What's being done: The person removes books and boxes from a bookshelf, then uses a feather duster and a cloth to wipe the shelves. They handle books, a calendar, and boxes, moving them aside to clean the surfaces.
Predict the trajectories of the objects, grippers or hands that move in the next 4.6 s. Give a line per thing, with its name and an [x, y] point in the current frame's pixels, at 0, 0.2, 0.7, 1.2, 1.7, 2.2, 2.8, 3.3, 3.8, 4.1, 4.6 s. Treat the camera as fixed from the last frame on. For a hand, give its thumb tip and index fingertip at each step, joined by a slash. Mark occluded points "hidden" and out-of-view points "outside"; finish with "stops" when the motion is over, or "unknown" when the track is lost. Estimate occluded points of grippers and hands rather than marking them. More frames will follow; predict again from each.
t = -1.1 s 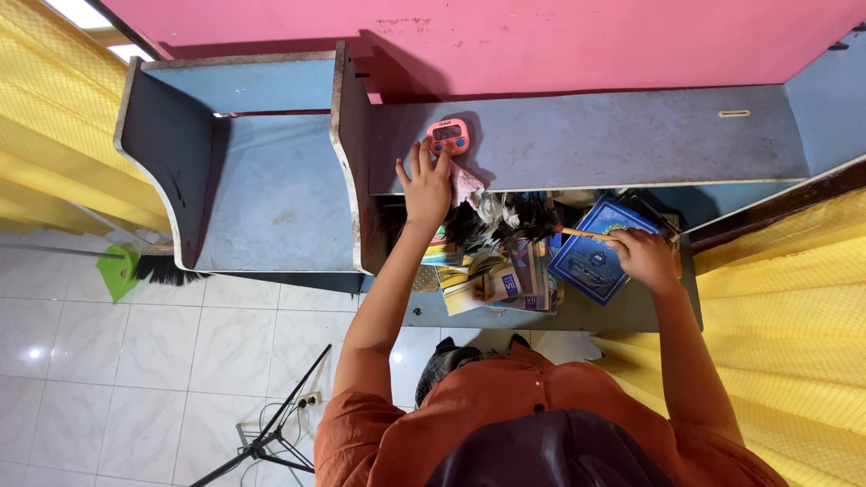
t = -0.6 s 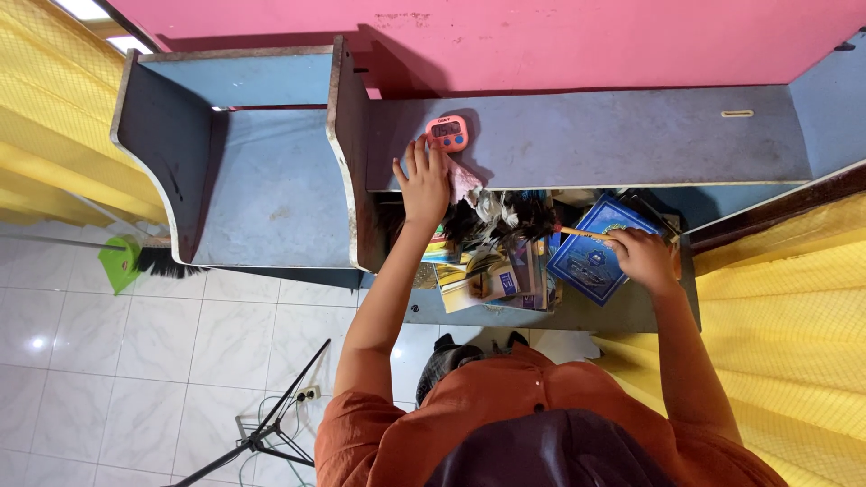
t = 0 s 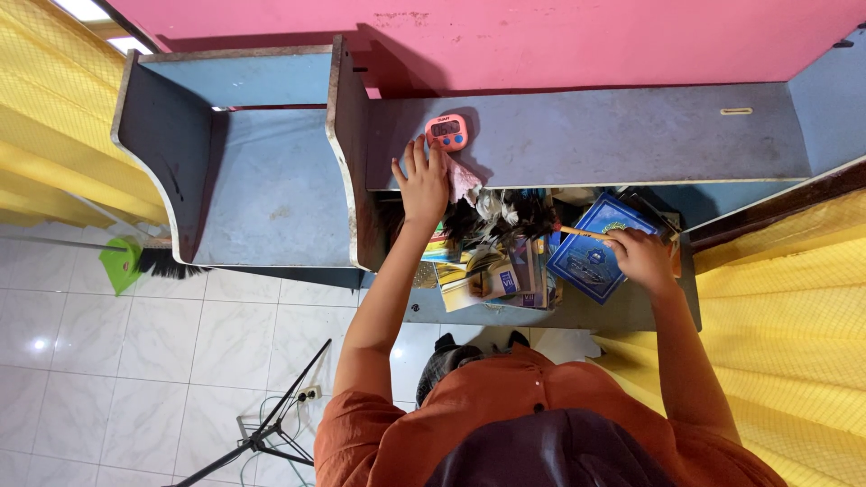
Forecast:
feather duster with orange handle: [514, 216] [513, 216] [514, 216] [512, 213] [513, 211] [512, 211] [511, 212] [514, 211] [594, 230] [640, 245] [771, 218]
pink cloth: [461, 180] [461, 180] [460, 179] [464, 179] [464, 176] [463, 177] [463, 179] [461, 174] [464, 191] [465, 252] [466, 294]
left hand: [442, 168]/[432, 139] [439, 168]/[434, 140] [440, 165]/[424, 134] [448, 164]/[456, 130] [449, 167]/[433, 132] [443, 165]/[450, 131] [448, 162]/[455, 128] [444, 156]/[436, 120] [438, 201]/[424, 166] [443, 262]/[434, 226] [455, 315]/[440, 291]
right hand: [606, 242]/[606, 233] [605, 241]/[606, 233] [606, 241]/[605, 232] [604, 239]/[606, 230] [605, 238]/[604, 230] [601, 239]/[603, 230] [602, 240]/[603, 231] [603, 248]/[605, 241] [608, 321]/[612, 306] [648, 348]/[653, 332] [797, 358]/[808, 340]

